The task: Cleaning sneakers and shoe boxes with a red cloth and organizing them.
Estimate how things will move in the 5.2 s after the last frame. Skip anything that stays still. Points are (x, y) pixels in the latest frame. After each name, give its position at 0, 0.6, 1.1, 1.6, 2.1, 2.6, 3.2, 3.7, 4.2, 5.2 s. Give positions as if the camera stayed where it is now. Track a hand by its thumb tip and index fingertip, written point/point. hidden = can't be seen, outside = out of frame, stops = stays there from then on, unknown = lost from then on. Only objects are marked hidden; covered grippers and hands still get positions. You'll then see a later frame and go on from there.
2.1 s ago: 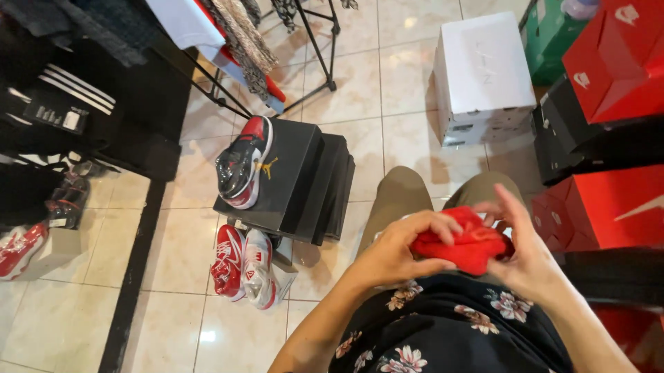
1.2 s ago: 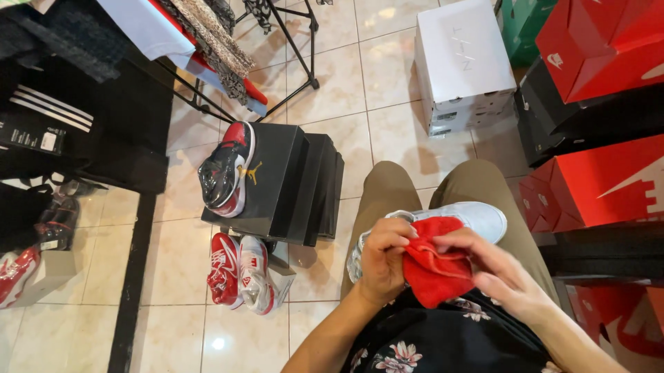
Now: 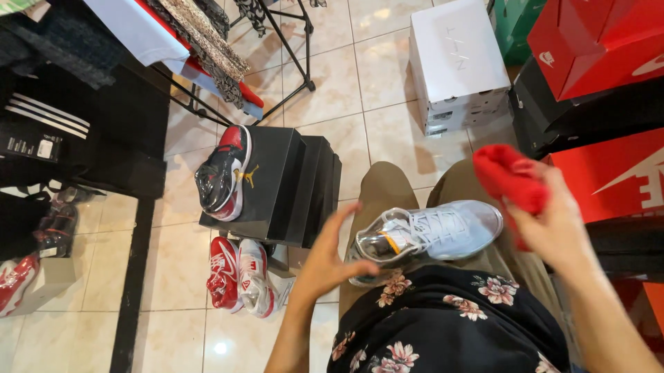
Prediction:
red cloth: (510, 183) (488, 198) (436, 215) (420, 232) (405, 256) (428, 211) (408, 219) (427, 173) (489, 165) (490, 143)
white and grey sneaker with orange swoosh: (427, 235) (411, 237) (392, 218) (389, 258) (402, 255) (376, 237) (380, 213) (406, 140) (461, 42) (443, 45)
left hand: (382, 278)/(362, 209) (384, 244)/(369, 231) (340, 232)/(362, 230) (376, 276)/(356, 238) (376, 297)/(389, 285) (375, 284)/(348, 232) (362, 267)/(332, 218) (376, 181)/(369, 168) (465, 66)/(436, 69) (302, 181)/(262, 189)
right hand: (508, 209)/(511, 175) (474, 213)/(478, 191) (439, 246)/(426, 218) (451, 252)/(435, 220) (464, 272)/(402, 257) (445, 231)/(437, 206) (417, 240)/(411, 205) (441, 193)/(436, 171) (490, 169)/(501, 153) (501, 141)/(503, 128)

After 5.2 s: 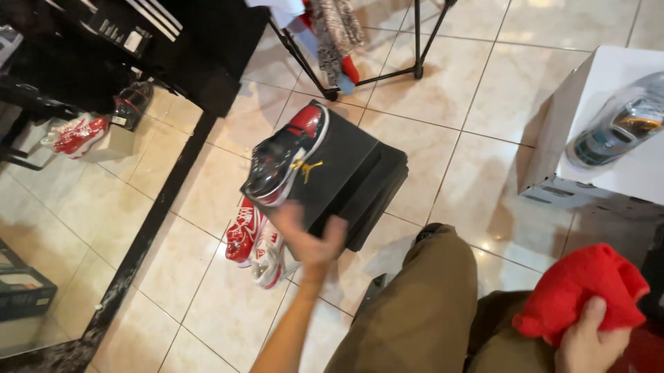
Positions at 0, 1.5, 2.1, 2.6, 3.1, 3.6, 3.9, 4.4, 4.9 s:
red cloth: (581, 292) (460, 369) (427, 355) outside outside outside outside outside outside
black, red and white sneaker: (285, 155) (378, 325) (369, 334) outside (375, 342) (387, 304) (428, 348) outside hidden
left hand: (337, 219)/(293, 206) (348, 338)/(354, 314) (345, 354)/(344, 323) outside outside/(335, 322) (323, 317)/(348, 314) (384, 350)/(397, 326) outside outside/(533, 337)
right hand: (597, 302)/(612, 288) outside/(426, 355) outside/(414, 355) outside outside outside outside outside outside

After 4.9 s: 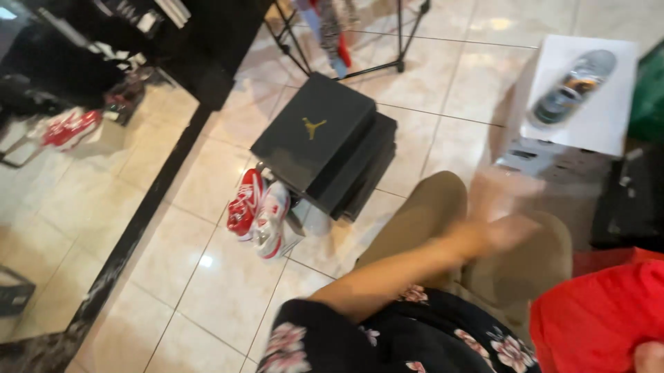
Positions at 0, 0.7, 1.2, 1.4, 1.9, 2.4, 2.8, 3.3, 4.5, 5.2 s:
red cloth: (602, 316) (472, 260) (508, 280) (578, 294) (476, 229) (491, 193) (434, 252) (436, 182) (597, 234) (394, 253)
black Jordan shoe box: (313, 133) (314, 136) (299, 149) (328, 139) (451, 239) (462, 243) (463, 232) (488, 296) (429, 198) (459, 256)
left hand: (536, 223)/(536, 185) (306, 193)/(300, 192) (290, 195)/(302, 196) (302, 209)/(300, 201) (367, 276)/(364, 248) (367, 277)/(369, 251) (363, 209)/(373, 200) (384, 275)/(373, 193) (340, 207)/(362, 211) (340, 245)/(351, 233)
right hand: (610, 364)/(624, 341) (488, 263)/(488, 249) (542, 277)/(537, 266) (642, 308)/(635, 276) (466, 263)/(439, 217) (467, 223)/(454, 181) (461, 290)/(411, 248) (456, 216)/(457, 181) (560, 255)/(572, 240) (391, 289)/(367, 240)

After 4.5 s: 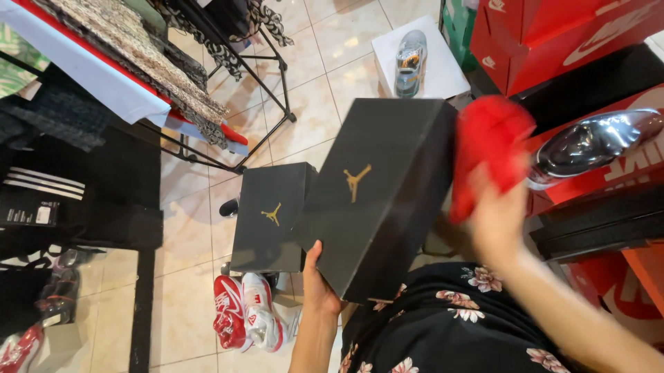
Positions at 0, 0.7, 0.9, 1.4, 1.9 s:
red cloth: (490, 150) (376, 251) (465, 176) (472, 179) (469, 203)
black Jordan shoe box: (376, 195) (427, 226) (427, 232) (418, 236) (399, 243)
left hand: (317, 245)/(337, 238) (336, 278)/(341, 263) (348, 283)/(351, 261) (332, 190)/(322, 185) (343, 201)/(349, 216)
right hand: (479, 178)/(480, 163) (393, 281)/(350, 254) (439, 209)/(428, 178) (449, 209)/(439, 181) (458, 247)/(425, 219)

